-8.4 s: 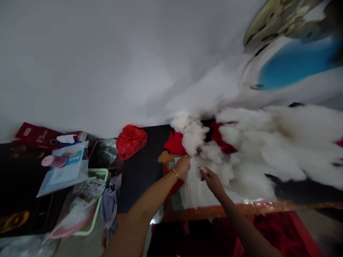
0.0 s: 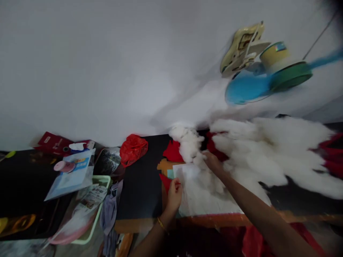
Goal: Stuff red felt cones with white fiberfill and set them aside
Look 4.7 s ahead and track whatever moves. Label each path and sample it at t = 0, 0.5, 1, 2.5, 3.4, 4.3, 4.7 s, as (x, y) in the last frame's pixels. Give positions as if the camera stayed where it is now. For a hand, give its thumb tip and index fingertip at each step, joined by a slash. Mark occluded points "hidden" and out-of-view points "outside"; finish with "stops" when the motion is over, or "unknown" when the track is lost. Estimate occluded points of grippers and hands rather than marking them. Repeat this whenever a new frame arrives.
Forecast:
white fiberfill tuft: (200, 160) (196, 171) (179, 175) (187, 184) stops
left hand: (182, 185)/(179, 180) (195, 169)/(193, 165) (176, 169)/(176, 173) (186, 184)/(185, 181) (188, 182)/(187, 178) stops
right hand: (205, 158)/(202, 156) (203, 166)/(201, 169) (206, 161)/(211, 152) (194, 185)/(192, 186) (196, 188)/(195, 183) (201, 187)/(200, 181) (196, 183)/(195, 182)

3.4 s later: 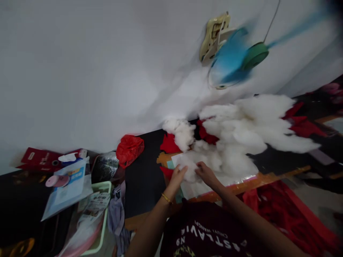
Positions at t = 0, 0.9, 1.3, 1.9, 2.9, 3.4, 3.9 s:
right hand: (196, 170)/(194, 167) (199, 168)/(198, 164) (195, 166)/(194, 165) (193, 165)/(191, 164) (191, 168)/(190, 165) (190, 177)/(188, 159) (198, 166)/(197, 166)

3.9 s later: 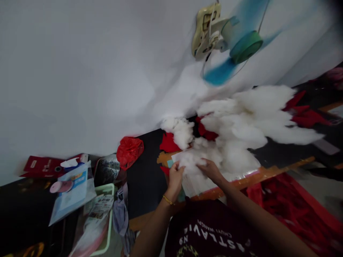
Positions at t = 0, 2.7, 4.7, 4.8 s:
red felt cone: (166, 171) (178, 171) (178, 158) (176, 161)
left hand: (185, 167)/(183, 162) (177, 172)/(178, 171) (172, 161)/(173, 157) (175, 159)/(175, 156)
right hand: (197, 165)/(197, 164) (191, 170)/(186, 167) (182, 163)/(177, 161) (179, 166)/(175, 164)

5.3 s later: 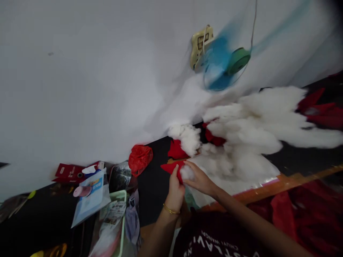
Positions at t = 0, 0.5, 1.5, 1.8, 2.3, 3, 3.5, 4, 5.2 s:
red felt cone: (175, 169) (182, 169) (187, 172) (180, 171) (180, 170) (180, 166) (180, 168) (173, 167) (192, 169)
white fiberfill tuft: (186, 173) hidden hidden hidden hidden (186, 174) (188, 173) (177, 167) hidden
left hand: (179, 164)/(179, 163) (191, 169)/(191, 166) (190, 167)/(184, 162) (176, 162)/(176, 161) (172, 159)/(177, 161) (171, 159)/(178, 159) (177, 161)/(182, 162) (168, 159)/(173, 159) (195, 179)/(194, 176)
right hand: (186, 179)/(183, 166) (193, 180)/(187, 179) (188, 182)/(181, 177) (191, 182)/(183, 179) (192, 183)/(184, 180) (191, 177)/(185, 174) (193, 175)/(186, 164) (210, 155)/(208, 149) (199, 182)/(195, 181)

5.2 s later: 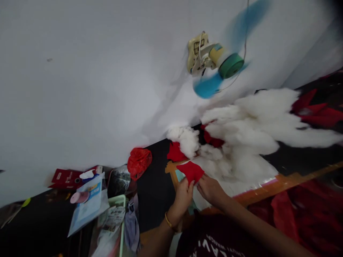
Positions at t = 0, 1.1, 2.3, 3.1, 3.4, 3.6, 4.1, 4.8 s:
red felt cone: (191, 171) (188, 172) (185, 170) (183, 170) (186, 174) (187, 176) (185, 177) (189, 169)
left hand: (195, 182)/(193, 179) (191, 171)/(189, 167) (189, 174)/(187, 168) (177, 167)/(180, 165) (182, 172)/(186, 172) (183, 174)/(186, 174) (179, 171)/(186, 172) (191, 178)/(185, 171)
right hand: (198, 185)/(194, 184) (192, 176)/(194, 181) (193, 186)/(190, 185) (189, 178)/(189, 178) (191, 182)/(190, 179) (192, 181)/(191, 182) (190, 191)/(191, 194) (198, 179)/(194, 168)

